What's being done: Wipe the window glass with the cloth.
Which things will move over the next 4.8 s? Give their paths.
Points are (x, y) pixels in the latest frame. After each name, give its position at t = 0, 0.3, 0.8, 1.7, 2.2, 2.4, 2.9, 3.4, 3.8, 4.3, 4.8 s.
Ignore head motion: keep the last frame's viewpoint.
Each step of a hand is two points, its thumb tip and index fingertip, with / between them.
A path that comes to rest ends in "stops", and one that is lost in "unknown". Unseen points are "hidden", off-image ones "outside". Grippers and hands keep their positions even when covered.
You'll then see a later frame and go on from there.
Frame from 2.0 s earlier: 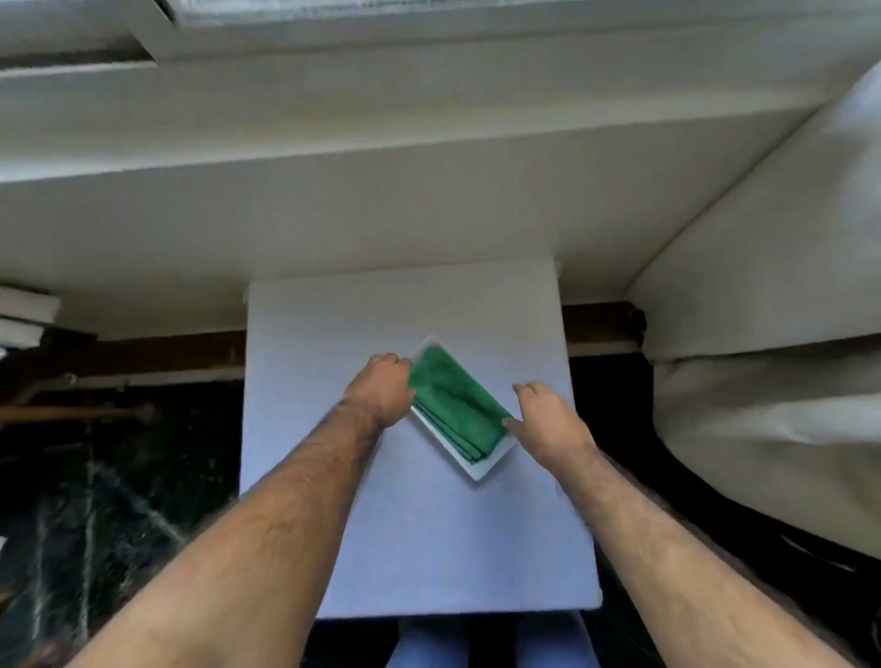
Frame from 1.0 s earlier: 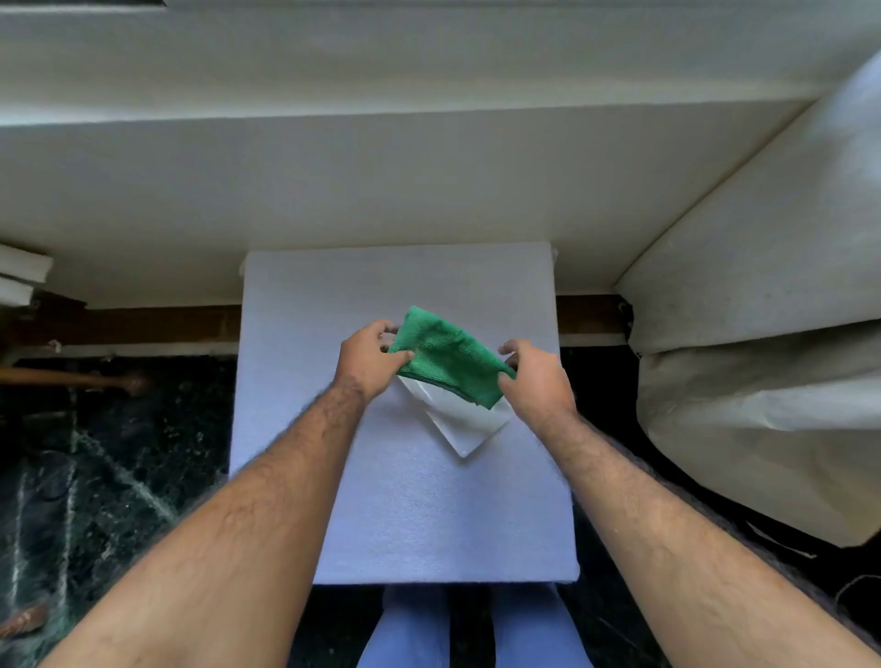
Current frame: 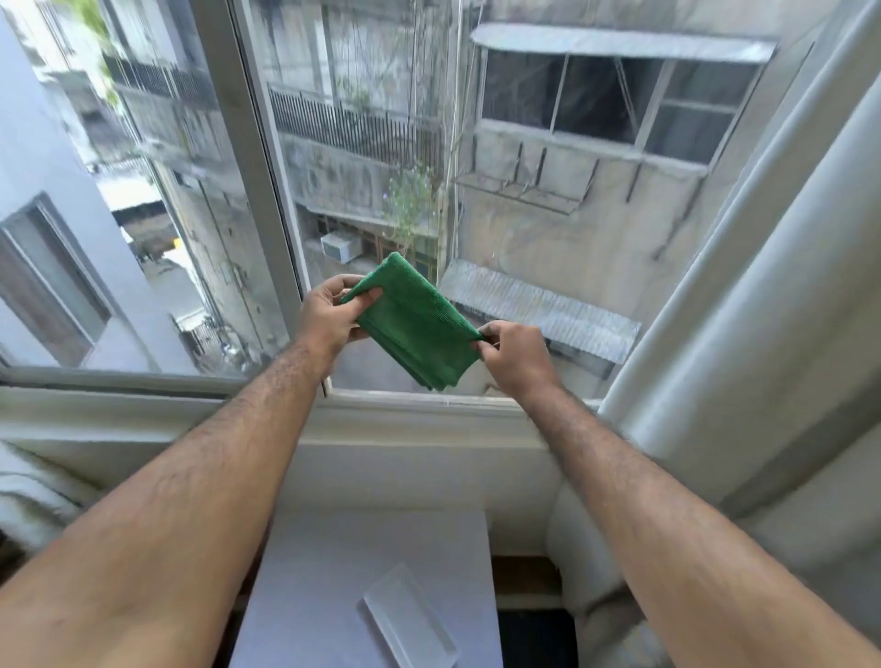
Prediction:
folded green cloth: (414, 321) (413, 172) outside outside (433, 59) outside (517, 29) outside (348, 67) outside outside
left hand: (379, 296)/(375, 286) (368, 123)/(363, 107) outside outside (473, 99)/(457, 19) outside (542, 92)/(558, 8) outside (393, 96)/(365, 22) outside outside
right hand: (481, 339)/(477, 334) (493, 214)/(490, 216) (471, 7)/(479, 6) outside outside outside outside outside outside outside outside

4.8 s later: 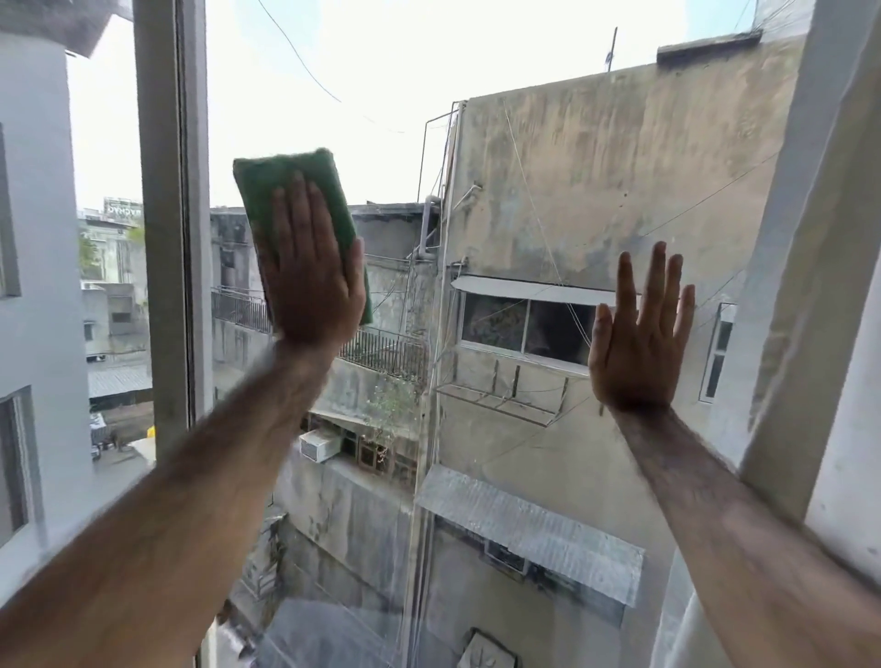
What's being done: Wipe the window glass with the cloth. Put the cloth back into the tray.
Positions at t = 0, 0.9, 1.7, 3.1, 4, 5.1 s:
folded green cloth: (300, 241) (324, 237) (312, 260) (436, 374) (444, 384) (401, 566)
left hand: (347, 235)/(302, 193) (381, 216)/(320, 189) (369, 244)/(310, 213) (484, 398)/(463, 337) (439, 313)/(435, 296) (324, 557)/(316, 549)
right hand: (611, 300)/(641, 248) (608, 300)/(638, 248) (610, 300)/(641, 248) (613, 298)/(641, 247) (608, 300)/(636, 253) (457, 562)/(458, 555)

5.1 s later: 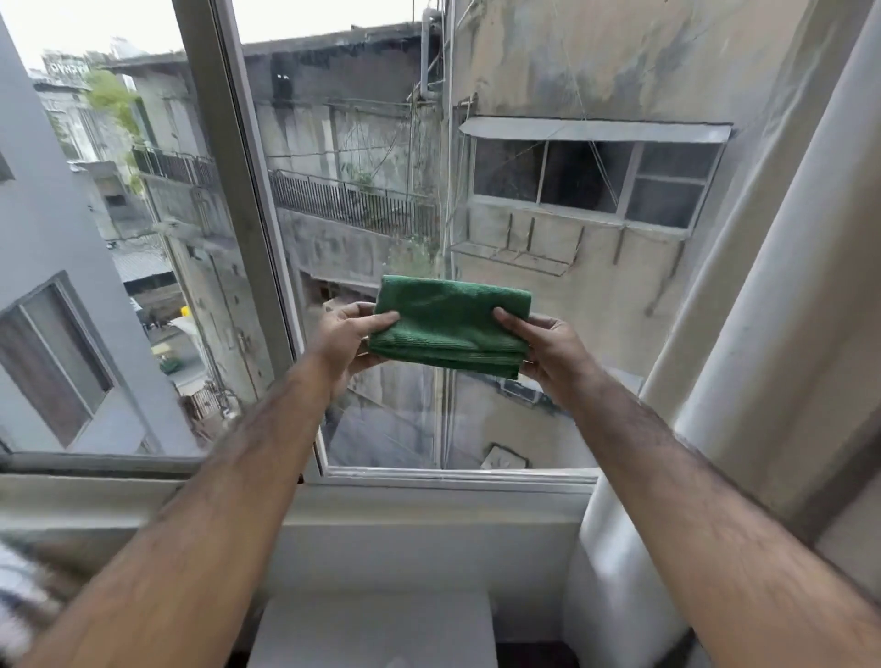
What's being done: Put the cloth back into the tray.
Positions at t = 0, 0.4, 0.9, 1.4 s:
folded green cloth: (452, 325) (423, 495) outside outside
left hand: (396, 320)/(389, 315) (381, 489)/(375, 484) (368, 658)/(362, 645) outside
right hand: (493, 319)/(492, 322) (461, 493)/(461, 492) outside outside

